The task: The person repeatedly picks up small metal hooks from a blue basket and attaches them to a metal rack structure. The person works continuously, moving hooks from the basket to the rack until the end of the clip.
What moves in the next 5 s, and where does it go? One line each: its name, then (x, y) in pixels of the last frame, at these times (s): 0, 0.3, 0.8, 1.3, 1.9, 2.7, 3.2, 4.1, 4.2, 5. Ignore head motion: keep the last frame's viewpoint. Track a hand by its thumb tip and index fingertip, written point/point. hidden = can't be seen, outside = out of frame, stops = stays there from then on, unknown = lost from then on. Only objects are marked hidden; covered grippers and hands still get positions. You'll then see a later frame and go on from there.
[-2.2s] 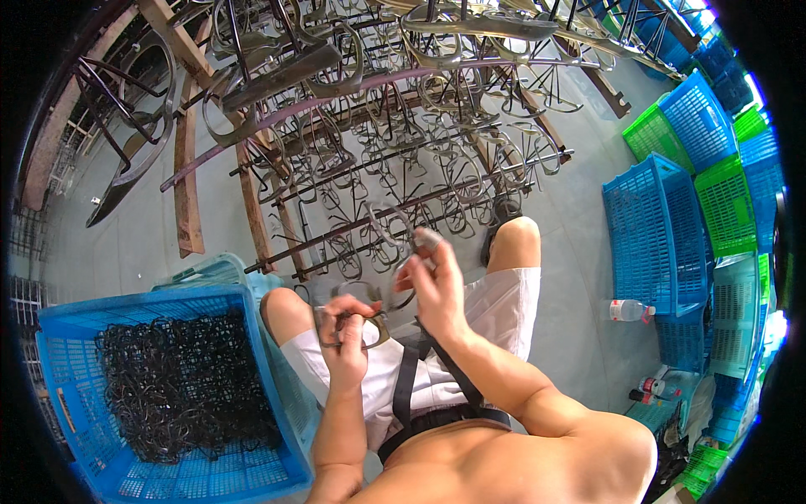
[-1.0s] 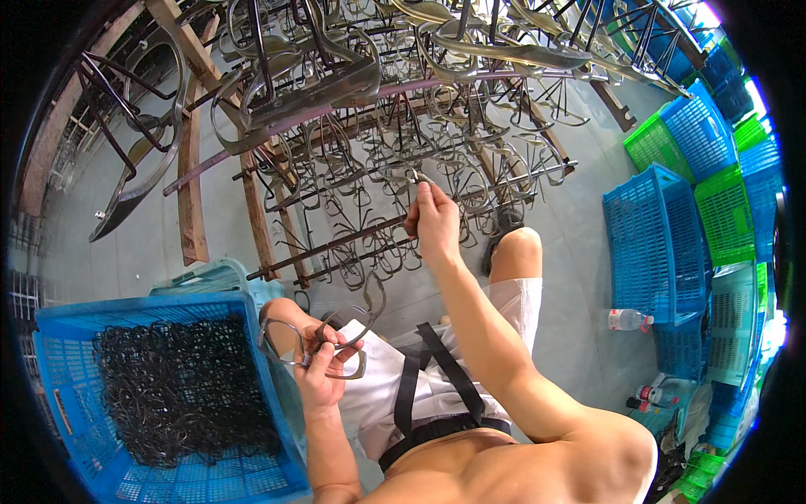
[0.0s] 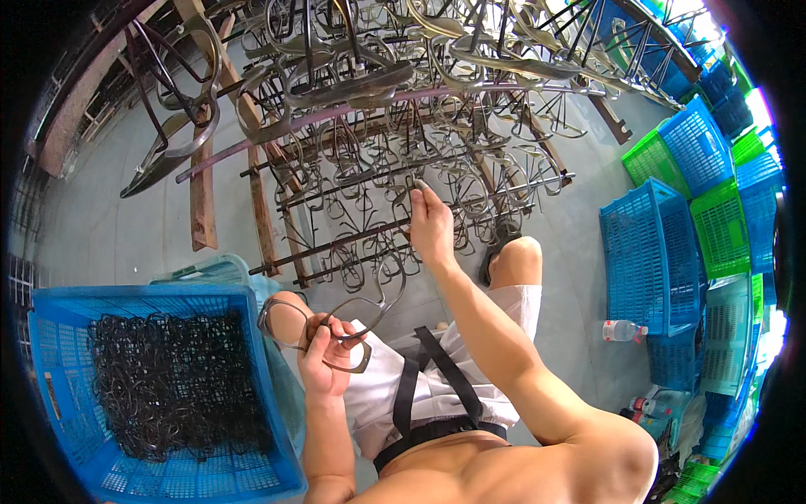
dark eyeglass frame: (374, 297) (370, 296) (376, 290) (371, 280) (382, 212) (371, 209) (368, 215) (365, 212) (366, 212) (368, 225)
dark eyeglass frame: (314, 336) (311, 337) (313, 330) (311, 333) (268, 254) (280, 236) (280, 241) (280, 239) (279, 240) (282, 271)
left hand: (322, 327)/(327, 316) (319, 331)/(324, 319) (323, 324)/(328, 311) (321, 324)/(324, 313) (281, 254)/(280, 244) (290, 239)/(296, 238) (293, 241)/(301, 241) (291, 240)/(299, 240) (290, 241)/(299, 241) (277, 283)/(284, 275)
right hand: (415, 191)/(415, 185) (432, 187)/(423, 188) (421, 212)/(427, 194) (417, 263)/(426, 232) (383, 210)/(384, 200) (385, 204)/(372, 211) (369, 211)/(373, 202) (367, 209)/(369, 201) (369, 208)/(371, 200) (378, 231)/(389, 206)

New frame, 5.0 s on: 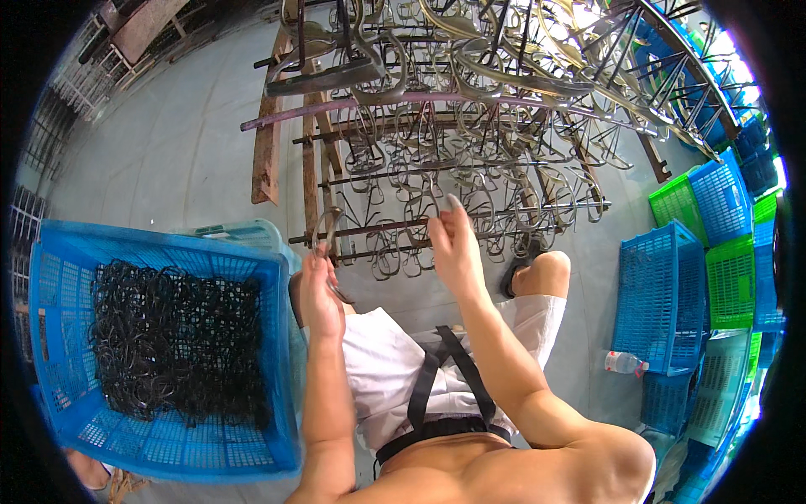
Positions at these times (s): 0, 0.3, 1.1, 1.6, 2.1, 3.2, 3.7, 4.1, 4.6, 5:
dark eyeglass frame: (325, 246) (348, 239) (360, 227) (352, 226) (358, 222) hidden hidden hidden hidden hidden
bunch of dark eyeglass frames: hidden hidden hidden hidden hidden (159, 391) (201, 354) (203, 351) (215, 354) (218, 340)
left hand: (319, 257)/(326, 250) (347, 255)/(352, 252) (341, 215)/(350, 215) (337, 219)/(343, 227) (343, 187)/(347, 201) (153, 374)/(158, 385) (198, 348)/(196, 351) (198, 354)/(196, 352) (209, 353)/(211, 357) (205, 343)/(206, 349)
right hand: (431, 223)/(444, 201) (374, 260)/(375, 236) (377, 215)/(376, 200) (361, 222)/(366, 201) (373, 220)/(374, 205) (393, 318)/(394, 305) (365, 339)/(360, 325) (290, 348)/(283, 330) (239, 346)/(224, 304) (243, 346)/(235, 324)

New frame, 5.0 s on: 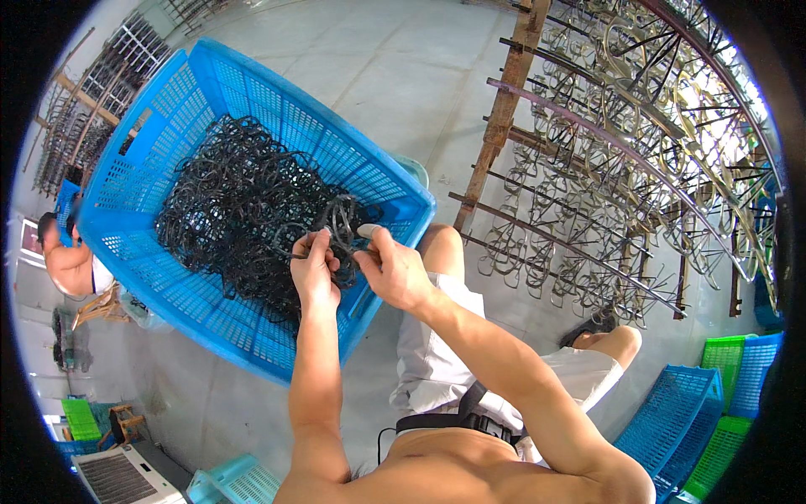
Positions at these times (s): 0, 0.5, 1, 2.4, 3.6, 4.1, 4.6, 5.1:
bunch of dark eyeglass frames: (340, 234) (340, 235) (333, 256) (348, 241) (369, 234) (374, 234) (363, 235) (345, 231)
left hand: (322, 230)/(316, 236) (348, 238)/(350, 233) (357, 276)/(355, 272) (344, 207)/(346, 214) (363, 201)/(363, 209) (364, 198)/(368, 211) (358, 213)/(356, 211) (351, 212)/(348, 208)
right hand: (365, 253)/(371, 229) (382, 217)/(381, 208) (387, 236)/(377, 220) (689, 297)/(685, 295) (684, 298)/(680, 291) stops

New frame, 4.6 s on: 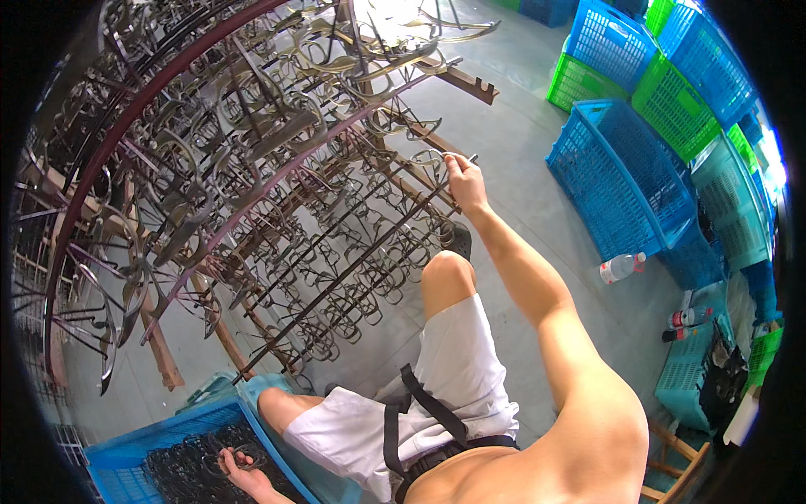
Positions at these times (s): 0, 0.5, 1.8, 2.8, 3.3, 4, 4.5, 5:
bunch of dark eyeglass frames: (241, 459) (238, 463) (241, 458) (239, 463) (238, 474) (238, 490) (224, 490) (232, 474)
dark eyeglass frame: hidden hidden hidden hidden hidden hidden (231, 462) (399, 232)
left hand: (222, 455)/(223, 454) (225, 453)/(224, 451) (226, 452)/(226, 451) (226, 457)/(226, 456) (226, 477)/(221, 474) (228, 495)/(222, 489) (217, 487)/(209, 481) (229, 473)/(230, 471)
right hand: (446, 160)/(441, 160) (442, 163)/(437, 165) (443, 162)/(436, 162) (445, 156)/(443, 156) (396, 228)/(400, 215) (244, 468)/(229, 458) (247, 446)/(251, 442) (433, 204)/(428, 201)

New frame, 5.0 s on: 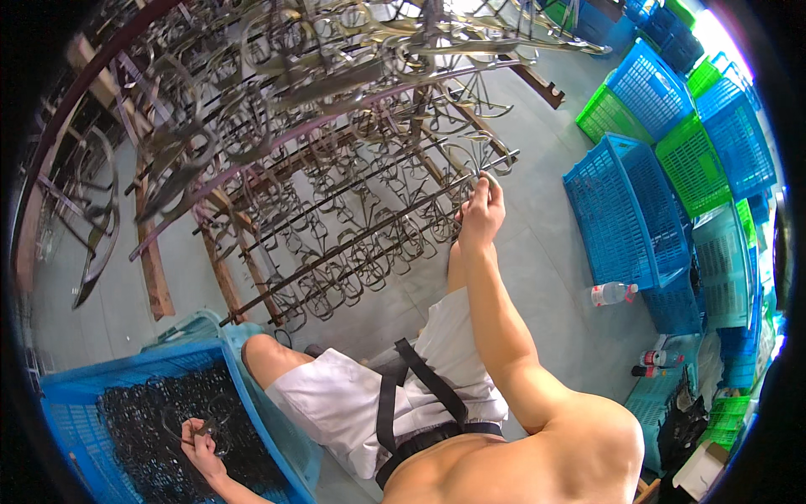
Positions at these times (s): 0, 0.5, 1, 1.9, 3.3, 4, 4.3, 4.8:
bunch of dark eyeglass frames: (199, 428) (190, 434) (190, 430) (195, 438) (267, 407) (299, 375) (314, 353) (323, 361)
dark eyeglass frame: (471, 192) (451, 165) (438, 168) hidden (452, 168) stops
dark eyeglass frame: hidden hidden hidden hidden (310, 377) (349, 347) (385, 246) (405, 185)
left hand: (196, 427)/(197, 424) (184, 425)/(184, 423) (179, 420)/(181, 417) (189, 453)/(185, 442) (248, 397)/(257, 388) (285, 368)/(290, 362) (305, 348)/(303, 339) (336, 362)/(326, 343)
right hand: (481, 180)/(476, 176) (467, 158)/(461, 155) (448, 163)/(442, 161) (470, 167)/(472, 169) (320, 357)/(311, 354) (359, 365)/(334, 343) (429, 258)/(413, 233) (428, 176)/(417, 180)

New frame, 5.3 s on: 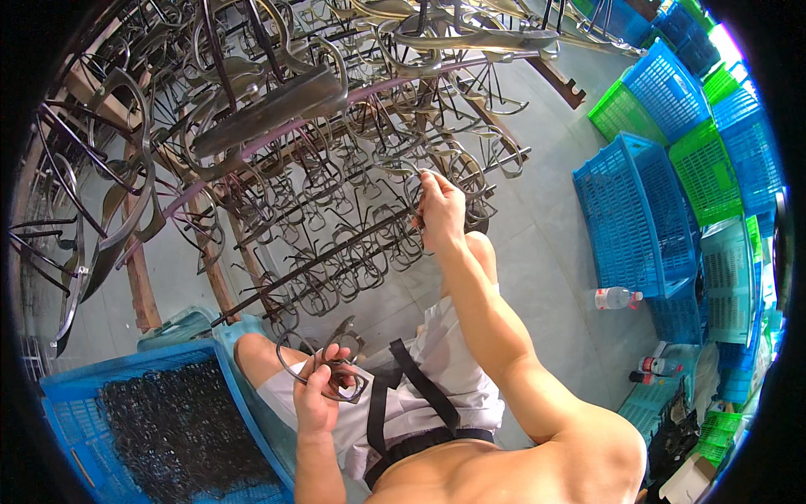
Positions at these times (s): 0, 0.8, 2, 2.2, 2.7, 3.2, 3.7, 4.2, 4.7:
bunch of dark eyeglass frames: (325, 365) (304, 363) (304, 379) (310, 371) (315, 361) (308, 354) (311, 344) (315, 345) (344, 356)
dark eyeglass frame: (403, 184) (411, 181) (421, 192) (421, 192) (421, 192) (421, 192) (421, 192) (421, 192) hidden
dark eyeglass frame: hidden hidden (391, 247) (372, 214) (355, 209) (342, 217) (349, 214) (353, 211) (344, 237)
left hand: (324, 367)/(330, 349) (300, 370)/(308, 347) (278, 362)/(305, 347) (286, 359)/(299, 355) (293, 356)/(310, 355) (304, 363)/(311, 349) (304, 352)/(307, 343) (298, 348)/(310, 340) (339, 361)/(338, 355)
right hand: (426, 175)/(414, 174) (427, 174)/(416, 174) (407, 242)/(398, 231) (387, 196)/(379, 196) (373, 199)/(362, 202) (354, 211)/(357, 221) (360, 211)/(364, 214) (364, 201)/(365, 204) (333, 302)/(330, 279)

